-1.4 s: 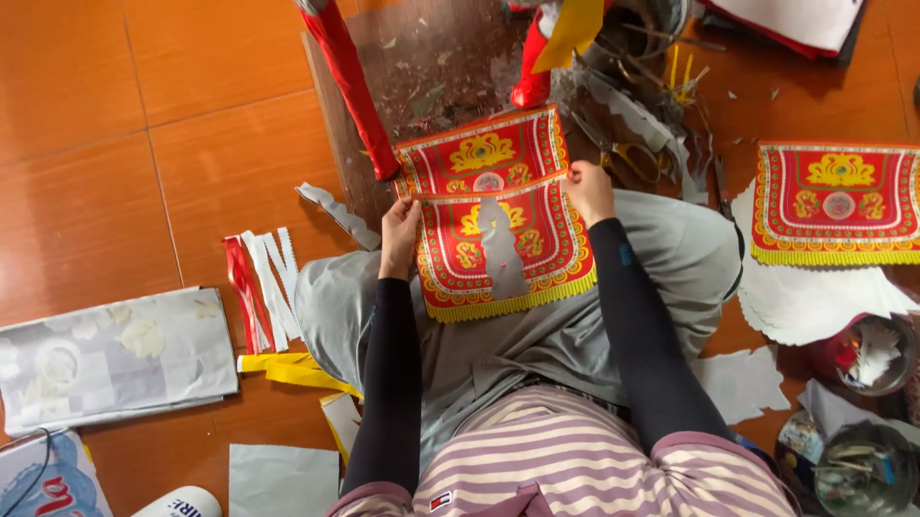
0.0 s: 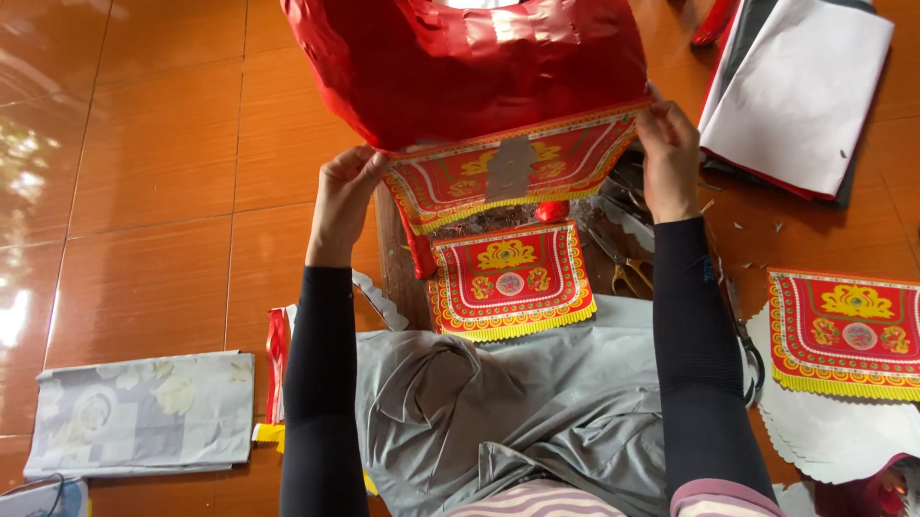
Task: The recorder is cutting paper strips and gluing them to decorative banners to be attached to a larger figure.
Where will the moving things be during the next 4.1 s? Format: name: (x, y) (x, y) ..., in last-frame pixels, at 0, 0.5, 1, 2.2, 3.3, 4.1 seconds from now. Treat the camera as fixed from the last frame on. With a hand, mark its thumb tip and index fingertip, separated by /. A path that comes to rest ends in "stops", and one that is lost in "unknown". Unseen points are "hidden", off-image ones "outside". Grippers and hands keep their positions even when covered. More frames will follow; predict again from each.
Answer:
red and yellow banner with grey paper strip: (509, 169) (505, 186) (490, 184) (483, 187) (481, 189) (469, 175)
left hand: (381, 156)/(392, 155) (389, 196)/(392, 176) (371, 177)/(362, 179) (549, 93)/(516, 43) (529, 87)/(497, 54) unknown
right hand: (643, 113)/(640, 110) (631, 117)/(629, 116) (614, 121)/(612, 121) (603, 123)/(604, 128) (634, 108)/(638, 82) (547, 298)/(547, 288)

